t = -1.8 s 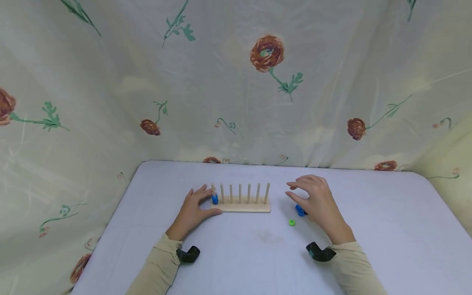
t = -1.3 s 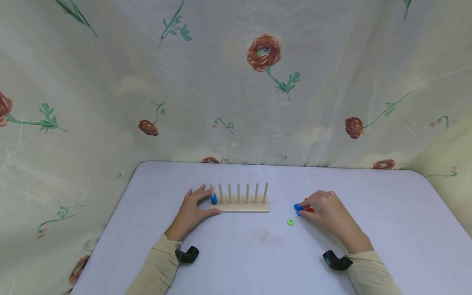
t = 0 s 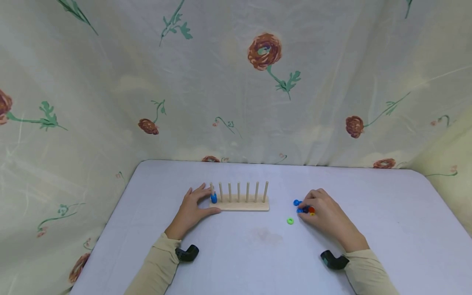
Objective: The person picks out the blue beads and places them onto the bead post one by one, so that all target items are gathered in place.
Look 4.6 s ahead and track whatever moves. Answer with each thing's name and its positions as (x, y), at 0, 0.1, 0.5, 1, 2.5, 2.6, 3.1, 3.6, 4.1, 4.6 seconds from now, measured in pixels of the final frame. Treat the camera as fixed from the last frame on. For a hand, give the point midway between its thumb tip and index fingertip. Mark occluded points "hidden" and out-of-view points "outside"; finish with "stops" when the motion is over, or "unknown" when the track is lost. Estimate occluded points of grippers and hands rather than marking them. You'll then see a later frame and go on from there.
blue bead: (299, 211) (299, 211) (300, 208) (298, 207) (249, 176) (241, 177) (215, 182) (212, 182) (213, 195) (213, 195)
right hand: (300, 208) (300, 209) (299, 205) (298, 204) (251, 175) (244, 176) (221, 179) stops

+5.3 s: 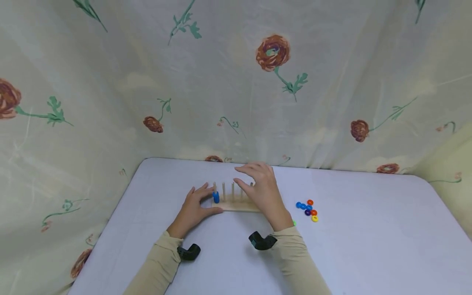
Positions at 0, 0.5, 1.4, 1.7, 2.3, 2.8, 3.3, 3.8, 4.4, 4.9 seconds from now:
blue bead: (299, 205) (299, 205) (299, 205) (299, 205) (299, 204) (298, 202) (297, 201) (296, 194) (280, 173) (239, 176)
right hand: (240, 173) (259, 175) (294, 196) (297, 200) (297, 201) (297, 199) (297, 198) (295, 193) (281, 174) (243, 176)

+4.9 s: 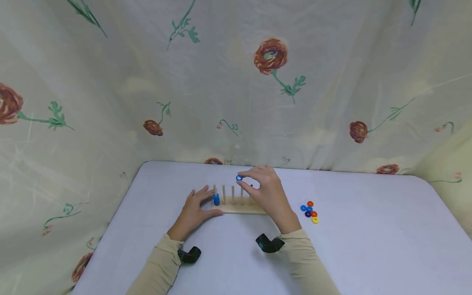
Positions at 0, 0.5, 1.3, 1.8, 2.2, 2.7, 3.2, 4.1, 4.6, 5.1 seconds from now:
blue bead: (239, 178) (216, 183) (214, 184) (215, 188) (215, 191) stops
right hand: (242, 178) (221, 181) (219, 182) (219, 183) (219, 183) (227, 180) (248, 178) (296, 191) (304, 203) (303, 205)

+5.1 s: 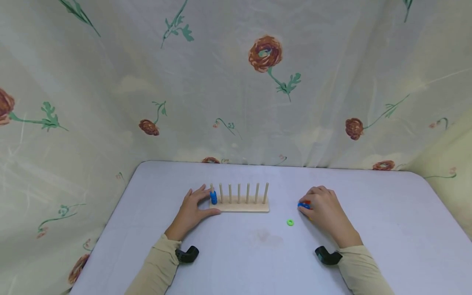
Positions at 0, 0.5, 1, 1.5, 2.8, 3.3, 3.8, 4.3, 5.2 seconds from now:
blue bead: (301, 204) (299, 200) (299, 199) (296, 194) (219, 181) (211, 183) (212, 188) (213, 192) (213, 192)
right hand: (300, 202) (300, 198) (299, 198) (296, 192) (225, 179) (216, 182) (217, 181) (219, 181) (262, 175)

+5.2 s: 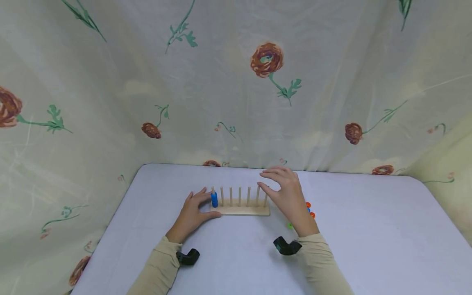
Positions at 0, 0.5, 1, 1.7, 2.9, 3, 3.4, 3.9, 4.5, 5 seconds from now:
blue bead: (308, 211) (308, 211) (308, 211) (306, 209) (303, 203) (301, 202) (285, 189) (246, 181) (215, 184) hidden
right hand: (262, 178) (293, 184) (306, 202) (306, 206) (302, 201) (300, 199) (285, 187) (249, 180) (221, 184) unknown

